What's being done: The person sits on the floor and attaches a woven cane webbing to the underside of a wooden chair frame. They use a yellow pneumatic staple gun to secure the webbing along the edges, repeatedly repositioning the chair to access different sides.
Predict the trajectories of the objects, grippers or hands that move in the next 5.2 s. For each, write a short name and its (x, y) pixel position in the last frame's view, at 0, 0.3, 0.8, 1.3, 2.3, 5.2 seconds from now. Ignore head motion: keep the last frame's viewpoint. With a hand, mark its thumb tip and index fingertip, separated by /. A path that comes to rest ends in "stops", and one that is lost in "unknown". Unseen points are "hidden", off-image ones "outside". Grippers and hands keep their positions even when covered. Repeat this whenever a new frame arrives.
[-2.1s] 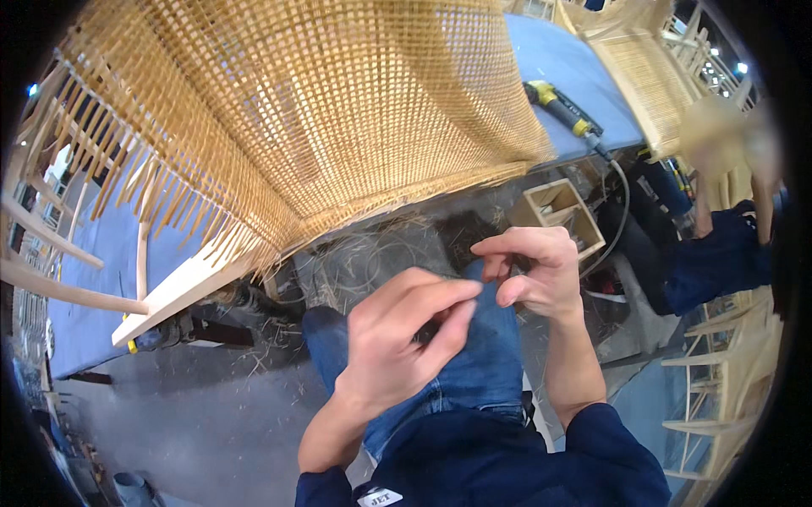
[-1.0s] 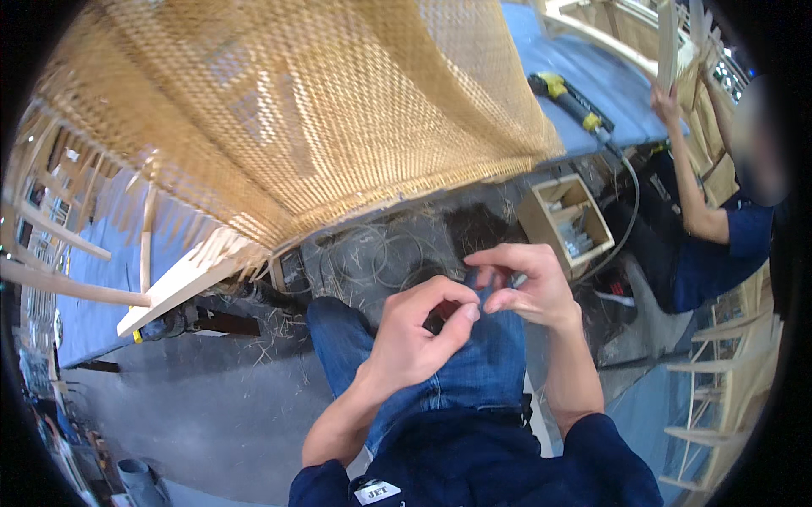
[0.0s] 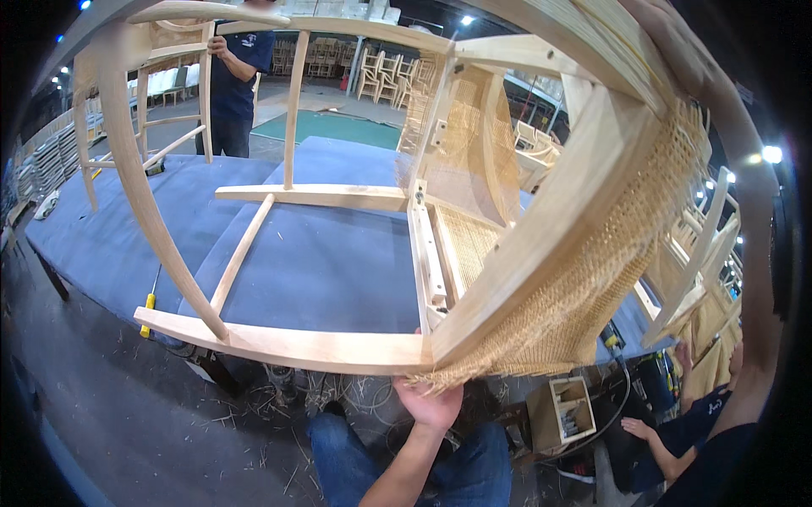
wooden chair with cane webbing: (476, 222) (474, 202) (513, 204) hidden (450, 222) (440, 244)
left hand: (376, 359)/(401, 325) (367, 346)/(381, 307) (342, 333)/(356, 302) unknown
right hand: (611, 147)/(579, 90) outside unknown

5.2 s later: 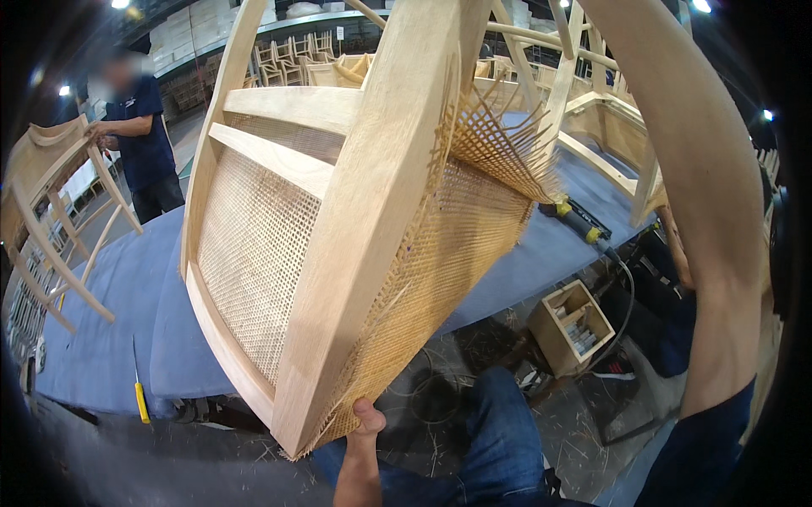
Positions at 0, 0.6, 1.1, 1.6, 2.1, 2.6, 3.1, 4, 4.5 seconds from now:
wooden chair with cane webbing: (374, 215) (370, 217) (379, 208) (370, 228) (360, 256) (347, 271) (350, 273) (354, 215) (363, 200)
yellow pneumatic staple gun: (574, 217) (574, 217) (574, 217) (561, 214) (586, 343) (465, 417) (453, 408) (459, 460) (464, 442)
left hand: (364, 402)/(339, 366) (371, 403)/(342, 373) (357, 405)/(339, 380) (363, 416)/(351, 398) (378, 395)/(364, 372) (375, 398)/(362, 375) (379, 396)/(370, 372) (336, 387)/(324, 368) (326, 392)/(326, 361)

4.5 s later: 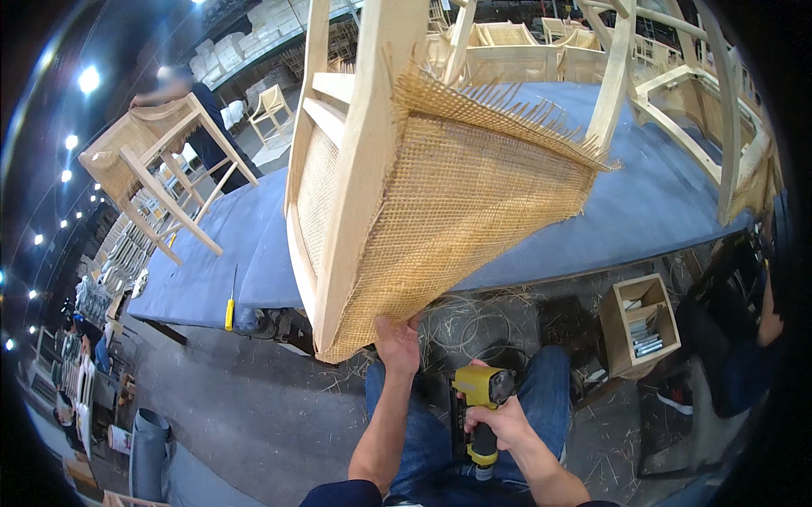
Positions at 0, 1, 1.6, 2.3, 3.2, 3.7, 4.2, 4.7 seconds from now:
wooden chair with cane webbing: (431, 158) (398, 176) (402, 167) (405, 188) (399, 208) (395, 209) (398, 203) (391, 177)
yellow pneumatic staple gun: (480, 402) (513, 403) (514, 387) (503, 351) (479, 338) (473, 333) (465, 329) (501, 361)
left hand: (374, 317)/(385, 294) (313, 315)/(325, 296) (380, 311)/(395, 288) (408, 296)/(398, 277) (418, 304)/(420, 290) (411, 301)/(411, 285) (416, 297)/(419, 285) (378, 295)/(367, 276)
right hand: (466, 414)/(474, 364) (489, 420)/(505, 361) (487, 403)/(501, 343) (464, 372)/(487, 294) (428, 351)/(455, 278) (411, 348)/(450, 275) (417, 343)/(435, 270) (451, 379)/(494, 301)

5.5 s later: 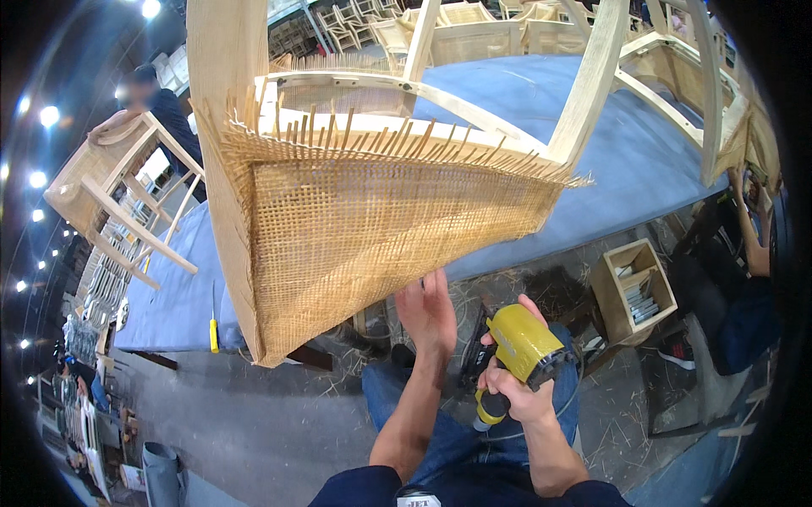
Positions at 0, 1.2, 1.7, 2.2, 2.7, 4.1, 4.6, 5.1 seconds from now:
wooden chair with cane webbing: (387, 165) (364, 193) (372, 193) (384, 162) (369, 181) (373, 208) (364, 171) (364, 171)
yellow pneumatic staple gun: (518, 355) (481, 316) (478, 312) (505, 348) (513, 356) (515, 306) (516, 321) (510, 343)
left hand: (408, 277)/(397, 256) (419, 287)/(413, 280) (422, 287)/(421, 282) (405, 266)/(394, 256) (401, 303)/(403, 282) (457, 264)/(453, 258) (445, 290)/(451, 279) (120, 168)/(143, 143)
right hand: (492, 376)/(524, 299) (459, 340)/(477, 267) (458, 337)/(469, 263) (483, 369)/(508, 289) (495, 375)/(514, 306) (492, 328)/(506, 264) (495, 345)/(519, 274) (495, 355)/(517, 287)

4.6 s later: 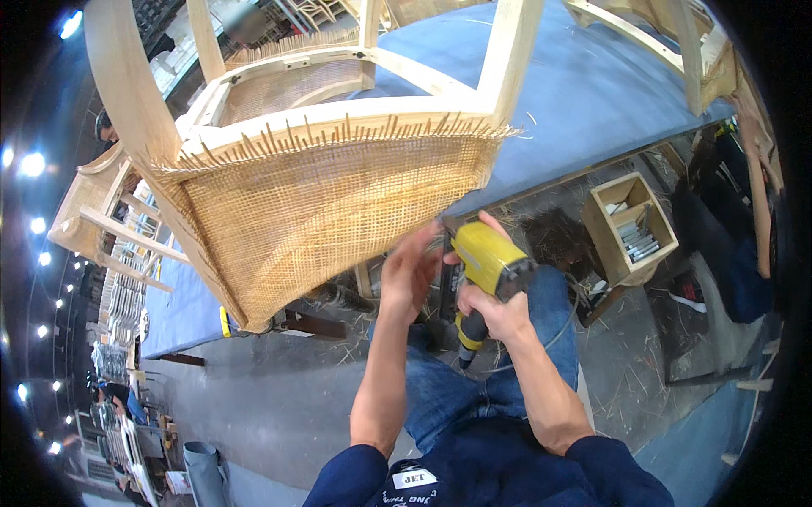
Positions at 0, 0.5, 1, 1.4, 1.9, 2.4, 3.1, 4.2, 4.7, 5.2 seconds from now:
wooden chair with cane webbing: (324, 146) (324, 146) (291, 156) (328, 158) (330, 169) (320, 167) (320, 162) (315, 165) (321, 168) (321, 159)
yellow pneumatic staple gun: (482, 266) (481, 290) (482, 287) (479, 288) (504, 245) (497, 234) (490, 236) stops
left hand: (413, 243)/(421, 232) (100, 199)/(116, 172) (131, 43)/(145, 28) (116, 86)/(136, 60) (76, 74)/(86, 56) (87, 46)/(75, 67) (72, 54)/(74, 54) (104, 76)/(101, 75) (128, 148)/(111, 150) (146, 127)/(121, 119)
right hand: (463, 293)/(480, 218) (466, 304)/(482, 231) (469, 299)/(488, 227) (469, 308)/(485, 237) (486, 268)/(509, 199) (476, 262)/(490, 191) (471, 261)/(484, 190) stops

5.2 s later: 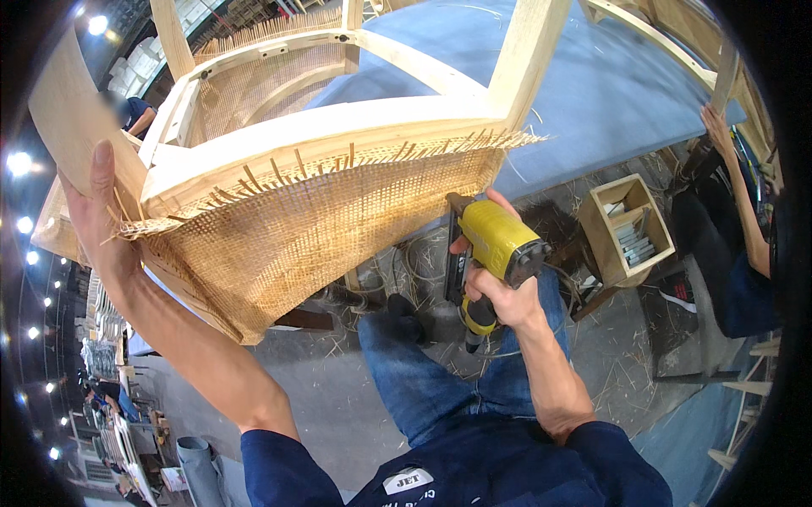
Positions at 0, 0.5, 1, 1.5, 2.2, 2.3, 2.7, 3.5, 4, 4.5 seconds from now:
wooden chair with cane webbing: (311, 152) (315, 158) (319, 165) (306, 158) (305, 160) (305, 158) (297, 164) (292, 162) (289, 165) (282, 164)
yellow pneumatic staple gun: (491, 250) (496, 249) (494, 256) (484, 256) (475, 259) (471, 259) (469, 259) (456, 257) (454, 272) (442, 270)
left hand: (108, 135)/(86, 124) (90, 158)/(84, 156) (84, 158)/(74, 156) (107, 138)/(81, 126) (105, 136)/(87, 125) (105, 139)/(87, 126) (104, 139)/(91, 125) (106, 140)/(87, 132) (103, 142)/(86, 126) (106, 140)/(89, 125)
right hand: (476, 275)/(491, 193) (479, 278)/(493, 194) (475, 280)/(484, 195) (468, 287)/(478, 206) (457, 286)/(470, 200) (454, 288)/(467, 202) (452, 290)/(462, 204) (444, 291)/(451, 201) (433, 300)/(440, 211) (426, 302)/(434, 209)

